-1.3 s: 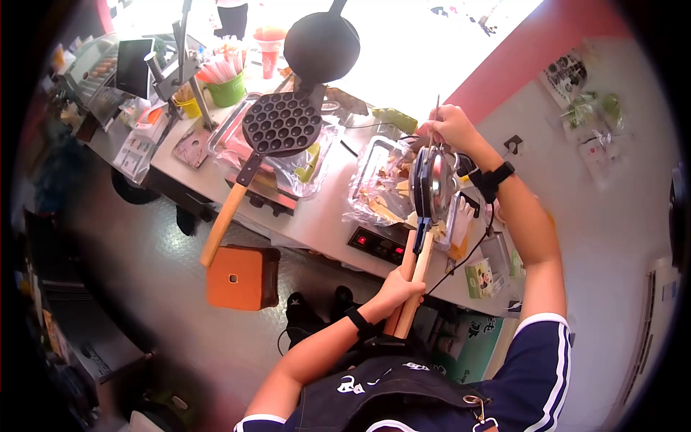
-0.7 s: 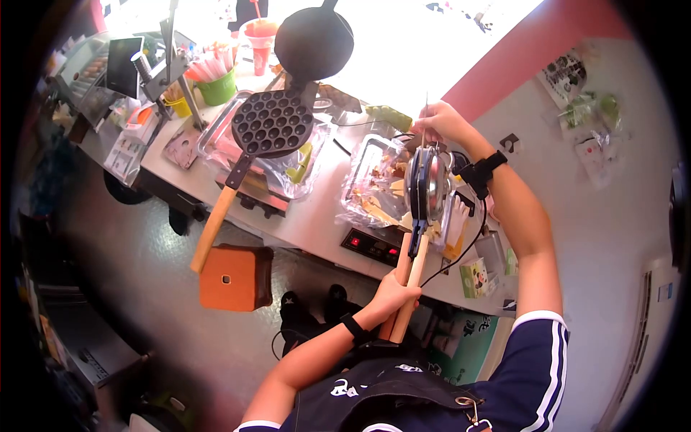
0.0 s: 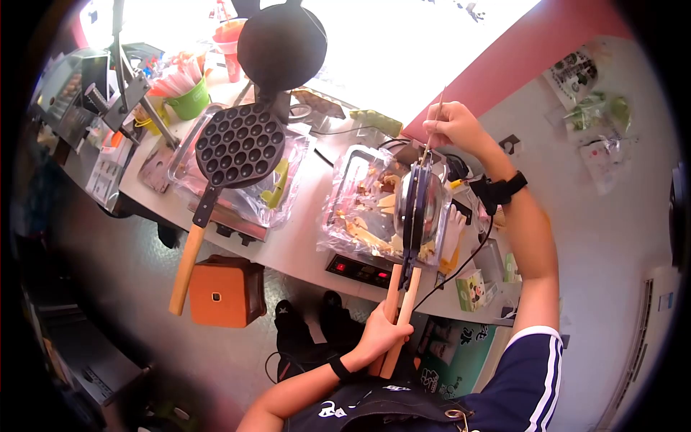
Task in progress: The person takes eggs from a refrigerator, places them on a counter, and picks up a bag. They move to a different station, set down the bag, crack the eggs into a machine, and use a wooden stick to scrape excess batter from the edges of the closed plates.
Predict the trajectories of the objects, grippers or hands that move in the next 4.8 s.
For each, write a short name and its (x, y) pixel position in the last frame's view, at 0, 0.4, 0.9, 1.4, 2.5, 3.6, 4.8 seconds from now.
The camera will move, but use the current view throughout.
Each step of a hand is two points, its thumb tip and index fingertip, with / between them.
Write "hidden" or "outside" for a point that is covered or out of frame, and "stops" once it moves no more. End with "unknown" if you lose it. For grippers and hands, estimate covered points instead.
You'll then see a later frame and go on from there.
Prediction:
thin wooden stick: (435, 121) (439, 125) (437, 130) (429, 126) (410, 207) (430, 168) (417, 178)
silver waffle iron with two wooden handles: (416, 221) (415, 223) (416, 224) (416, 223) (411, 235) (412, 228) (413, 229)
right hand: (425, 122)/(429, 129) (432, 117)/(433, 125) (427, 127)/(433, 136) (419, 121)/(423, 129) (399, 205)/(407, 205) (418, 165)/(424, 174) (409, 168)/(414, 176)

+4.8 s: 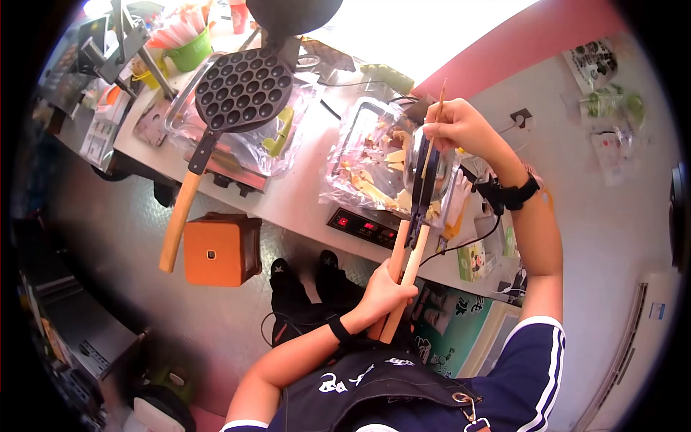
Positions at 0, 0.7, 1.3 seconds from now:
thin wooden stick: (434, 130) (449, 105) (444, 93)
right hand: (426, 118)/(431, 127) (443, 92)/(445, 102) (436, 86)/(444, 94)

